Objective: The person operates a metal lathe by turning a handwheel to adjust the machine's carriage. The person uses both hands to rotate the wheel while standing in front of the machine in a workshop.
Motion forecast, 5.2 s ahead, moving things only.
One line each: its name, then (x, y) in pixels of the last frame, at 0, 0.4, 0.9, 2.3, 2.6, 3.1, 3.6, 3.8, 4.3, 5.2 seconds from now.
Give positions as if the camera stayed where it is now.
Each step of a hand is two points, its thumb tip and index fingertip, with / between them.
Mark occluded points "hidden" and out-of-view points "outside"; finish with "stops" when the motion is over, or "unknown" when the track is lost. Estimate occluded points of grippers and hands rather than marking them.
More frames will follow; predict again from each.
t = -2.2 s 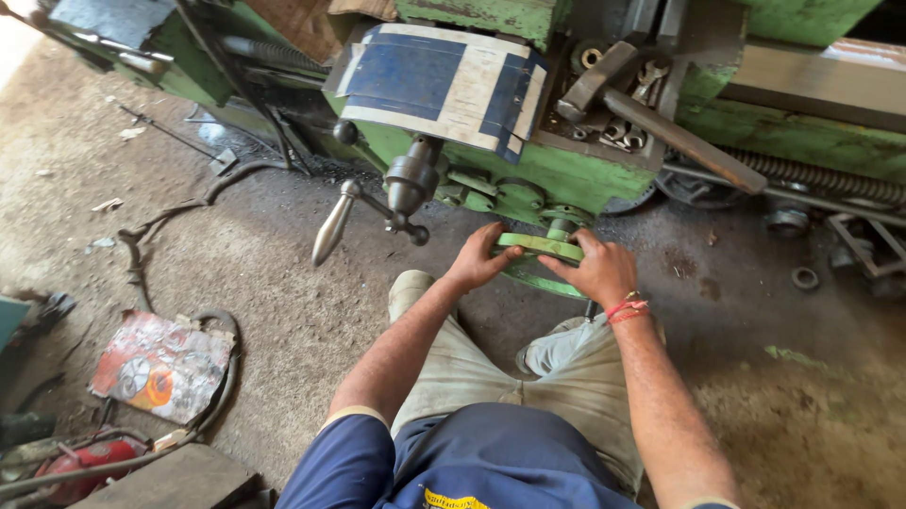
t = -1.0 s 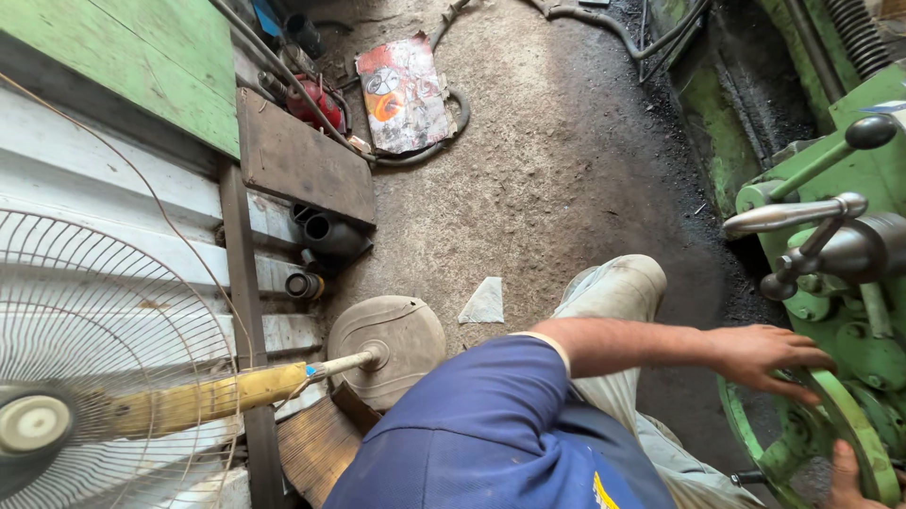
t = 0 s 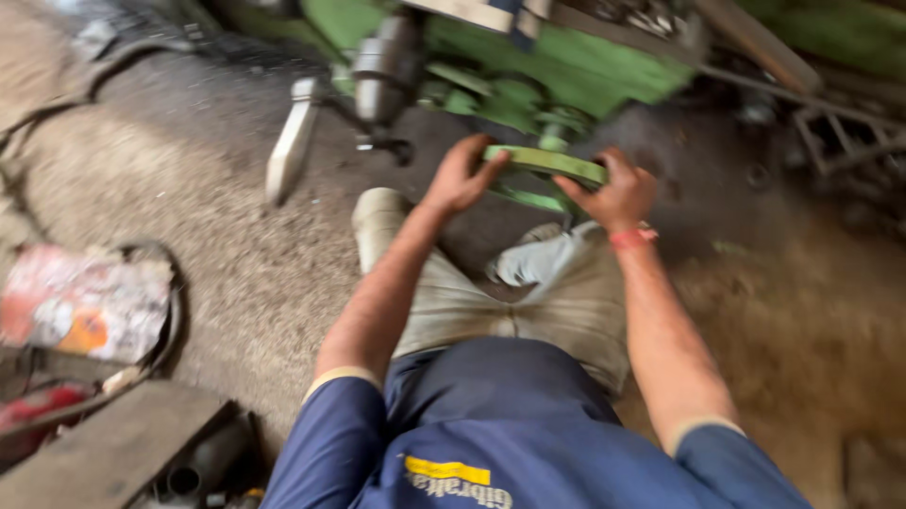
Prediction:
left hand: (510, 156)/(498, 146) (519, 163)/(496, 147) (519, 163)/(498, 147) (527, 165)/(504, 147) (529, 165)/(505, 145) (531, 167)/(506, 146) (533, 169)/(506, 148) stops

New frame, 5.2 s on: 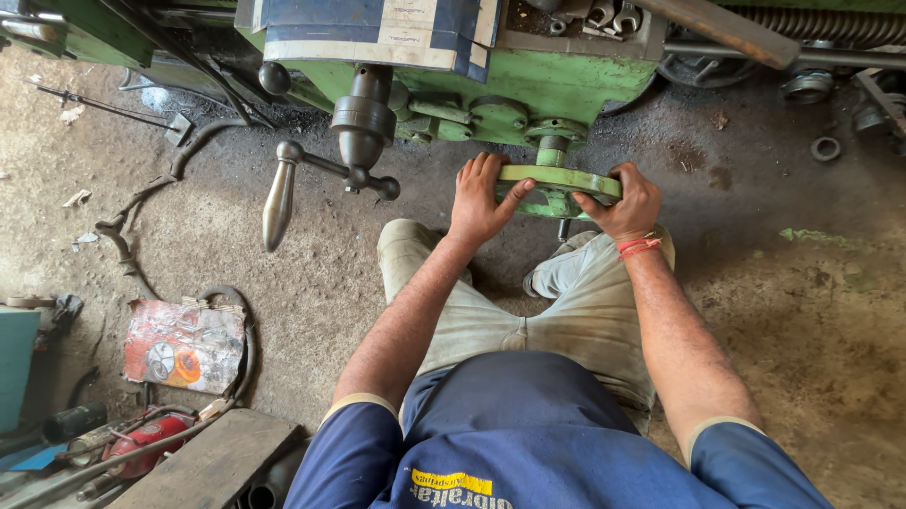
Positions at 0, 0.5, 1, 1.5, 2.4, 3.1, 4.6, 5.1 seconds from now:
left hand: (533, 184)/(505, 164) (534, 185)/(506, 165) (537, 184)/(507, 164) (540, 184)/(509, 164) (545, 185)/(514, 165) (551, 185)/(516, 165) (571, 192)/(531, 168) (571, 194)/(540, 166)
right hand: (560, 188)/(607, 176) (561, 188)/(607, 177) (570, 189)/(609, 176) (573, 188)/(609, 176) (575, 193)/(611, 177) (584, 193)/(611, 176) (568, 199)/(582, 181) (562, 184)/(589, 181)

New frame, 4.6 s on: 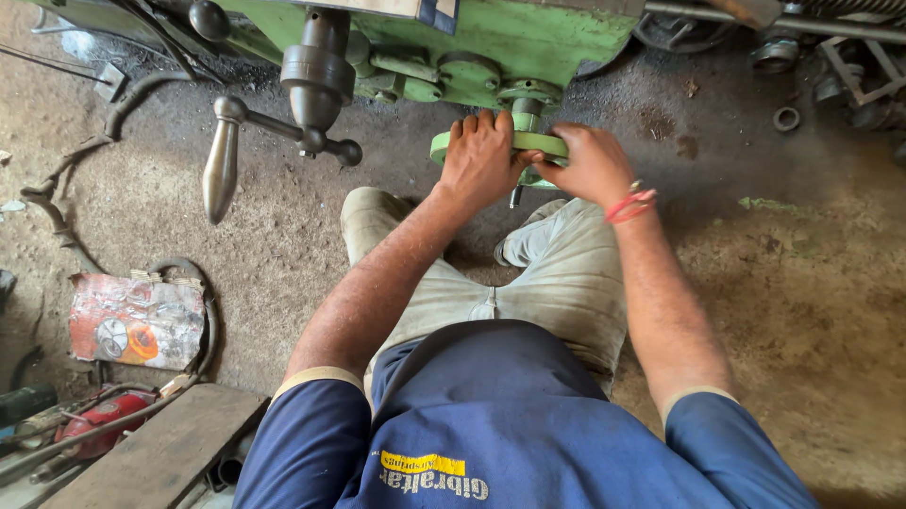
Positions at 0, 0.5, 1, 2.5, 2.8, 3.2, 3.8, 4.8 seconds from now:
left hand: (541, 155)/(501, 129) (541, 157)/(509, 127) (497, 145)/(474, 121) (505, 151)/(473, 128) (504, 152)/(473, 128) (505, 154)/(473, 128) (512, 153)/(477, 123) (517, 150)/(481, 125)
right hand: (539, 163)/(553, 143) (532, 147)/(560, 143) (532, 149)/(557, 141) (547, 150)/(567, 147) (550, 150)/(570, 148) (553, 150)/(571, 149) (555, 145)/(573, 147) (558, 136)/(576, 145)

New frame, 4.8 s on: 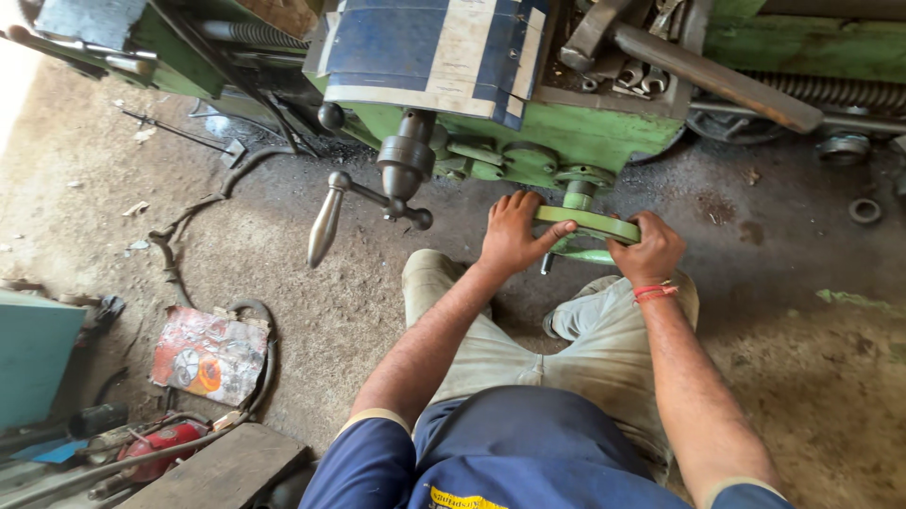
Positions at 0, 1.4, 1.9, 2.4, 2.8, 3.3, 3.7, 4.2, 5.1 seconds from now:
left hand: (571, 229)/(539, 205) (581, 230)/(545, 205) (584, 233)/(549, 209) (589, 236)/(552, 213) (592, 237)/(553, 213) (596, 239)/(557, 214) (601, 238)/(561, 213) (606, 239)/(564, 213) (613, 242)/(570, 217)
right hand: (611, 218)/(628, 228) (615, 217)/(631, 227) (618, 220)/(631, 232) (620, 224)/(633, 237) (621, 224)/(635, 240) (625, 224)/(637, 239) (629, 221)/(641, 236) (632, 223)/(645, 236) (637, 228)/(648, 239)

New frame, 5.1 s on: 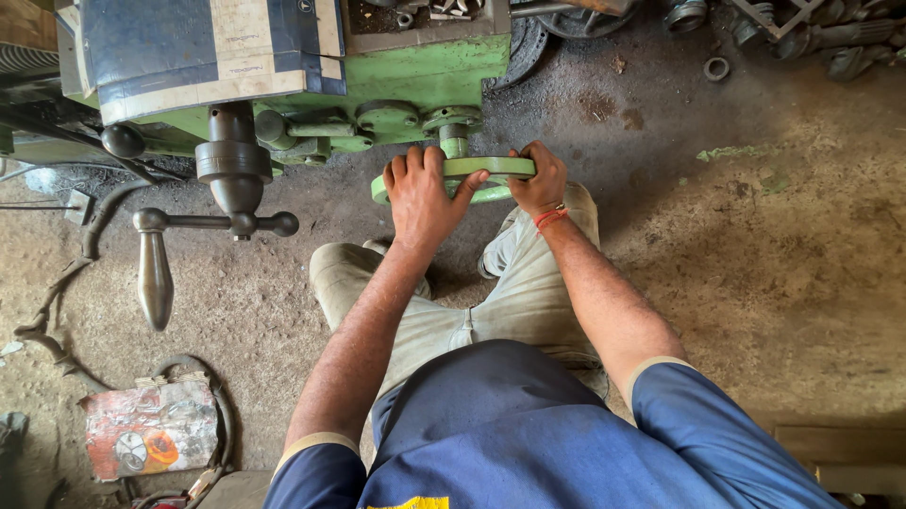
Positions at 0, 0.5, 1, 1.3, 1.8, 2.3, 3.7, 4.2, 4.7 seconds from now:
green carriage handwheel: (456, 175) (455, 175) (457, 175) (459, 175) (458, 175) (454, 176) (440, 183) (438, 185) (449, 178)
left hand: (485, 175)/(436, 164) (490, 174)/(441, 160) (495, 174)/(444, 160) (496, 173)/(447, 159) (503, 171)/(455, 159) (503, 176)/(460, 160) (805, 463)/(837, 403) (734, 370)/(761, 326) (457, 195)/(423, 170)
right hand: (509, 150)/(523, 158) (511, 150)/(525, 159) (514, 151)/(527, 160) (514, 149)/(527, 158) (508, 158)/(524, 156) (493, 161)/(504, 161) (490, 168)/(508, 162) (485, 170)/(501, 164) (483, 157)/(504, 164)

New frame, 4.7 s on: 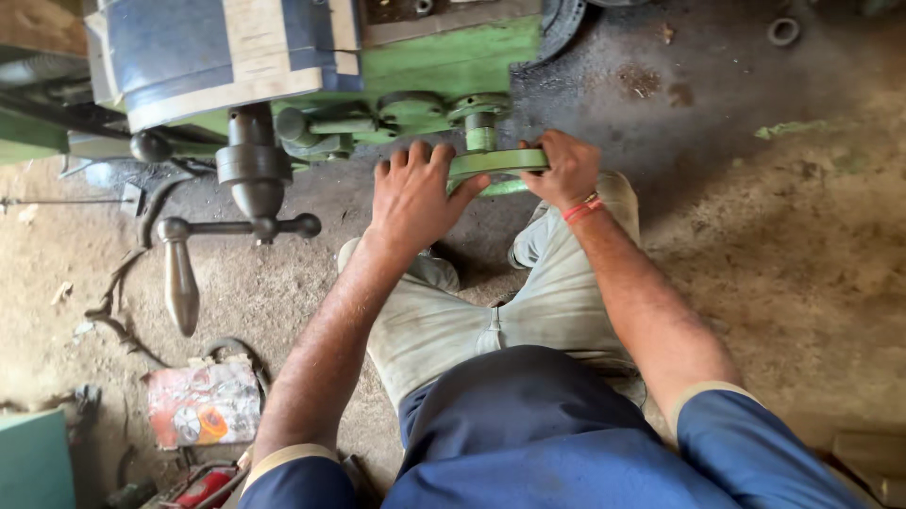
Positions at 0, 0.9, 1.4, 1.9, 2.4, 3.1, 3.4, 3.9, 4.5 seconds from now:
left hand: (486, 189)/(451, 163) (476, 174)/(445, 162) (479, 173)/(447, 162) (485, 173)/(448, 160) (489, 173)/(450, 159) (496, 174)/(454, 161) (499, 175)/(458, 163) (505, 176)/(461, 161) (506, 169)/(463, 157)
right hand: (514, 145)/(538, 152) (527, 138)/(545, 145) (528, 135)/(547, 142) (529, 132)/(548, 141) (532, 131)/(550, 140) (535, 132)/(552, 142) (537, 134)/(554, 145) (538, 133)/(557, 144) (536, 126)/(555, 137)

